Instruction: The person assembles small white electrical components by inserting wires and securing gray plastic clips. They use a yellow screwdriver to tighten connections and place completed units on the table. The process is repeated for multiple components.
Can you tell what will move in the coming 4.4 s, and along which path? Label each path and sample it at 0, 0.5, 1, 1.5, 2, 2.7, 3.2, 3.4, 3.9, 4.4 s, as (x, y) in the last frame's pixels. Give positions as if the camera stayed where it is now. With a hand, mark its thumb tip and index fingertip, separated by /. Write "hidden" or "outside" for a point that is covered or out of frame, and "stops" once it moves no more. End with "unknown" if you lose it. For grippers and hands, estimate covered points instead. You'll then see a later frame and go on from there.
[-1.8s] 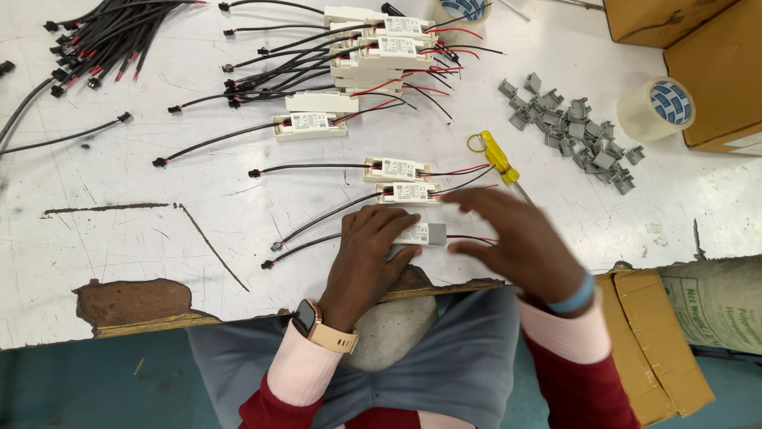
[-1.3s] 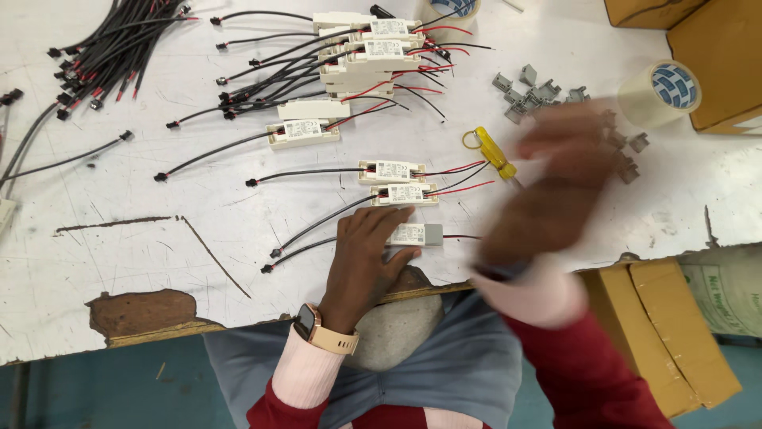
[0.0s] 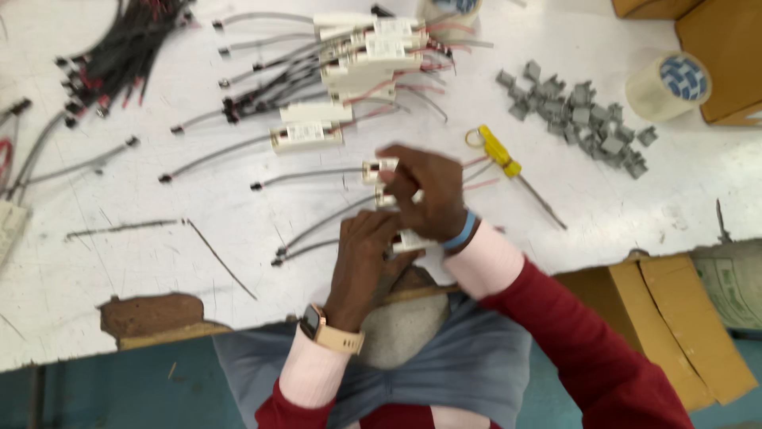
white wired module with gray end cap: (411, 241) (411, 237) (415, 233) (414, 233) (427, 250) (398, 239) (415, 241) (416, 233) (414, 228) (411, 227)
small gray plastic clip: hidden hidden hidden hidden hidden (612, 160) (638, 176) (630, 178) (517, 220) (501, 228)
left hand: (421, 254)/(411, 225) (420, 253)/(410, 222) (421, 254)/(410, 223) (418, 253)/(411, 223) (415, 277)/(439, 249) (399, 285)/(401, 266) (401, 263)/(427, 233) (405, 251)/(413, 216) (407, 249)/(407, 214) (406, 246)/(404, 212)
right hand: (390, 167)/(386, 157) (412, 170)/(425, 141) (408, 148)/(411, 124) (430, 150)/(422, 148) (597, 162)/(620, 144) (598, 160)/(617, 149) (619, 166)/(628, 153) (608, 173)/(632, 152) (504, 231)/(522, 213) (501, 246)/(494, 220)

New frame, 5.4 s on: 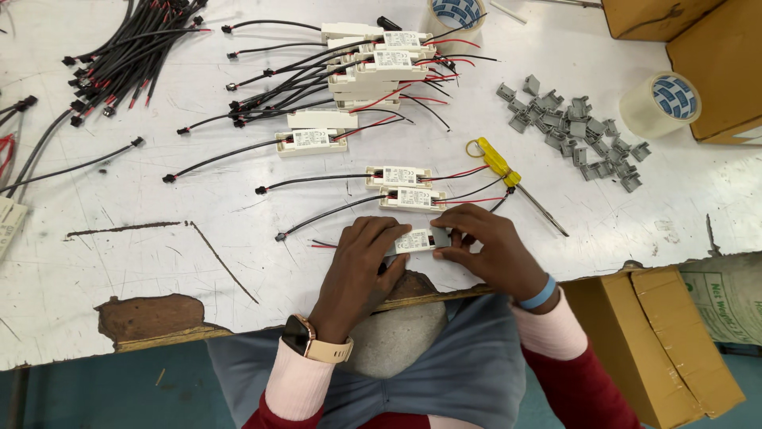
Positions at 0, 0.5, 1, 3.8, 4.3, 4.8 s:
white wired module with gray end cap: (411, 242) (406, 245) (401, 246) (328, 261) (339, 213) outside
small gray plastic clip: (439, 236) (432, 240) hidden hidden (354, 204) outside
left hand: (405, 259)/(407, 228) (403, 261)/(404, 229) (403, 266)/(404, 241) (387, 264)/(366, 256) (347, 244)/(316, 208) outside
right hand: (436, 255)/(433, 222) (458, 241)/(460, 197) (384, 203)/(395, 173) (357, 258)/(353, 266) (392, 212)/(378, 205) (333, 254)/(332, 245)

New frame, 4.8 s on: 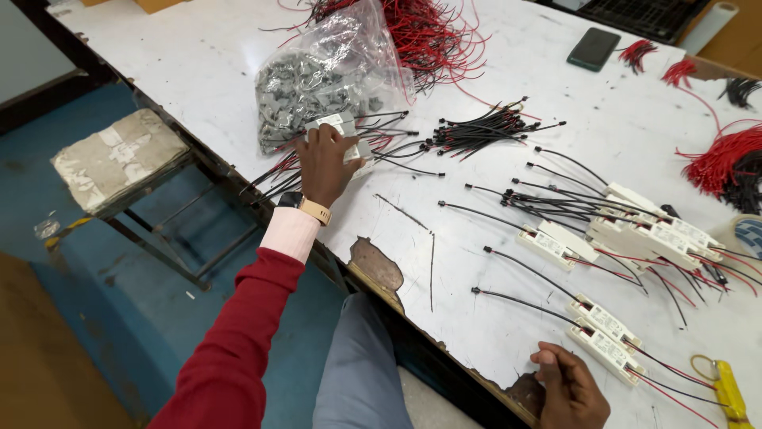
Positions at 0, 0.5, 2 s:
white wired module with gray end cap: (348, 150) (344, 172) (344, 172)
small gray plastic clip: (363, 148) (363, 165) (363, 165)
white wired module: (549, 247) (549, 247) (587, 283)
white wired module: (604, 322) (604, 322) (565, 308)
white wired module: (606, 352) (606, 352) (570, 335)
left hand: (362, 164)/(355, 144) (457, 228)/(463, 209) (586, 304)/(595, 265)
right hand: (542, 353)/(541, 346) (531, 352)/(529, 345) (587, 358)/(587, 326)

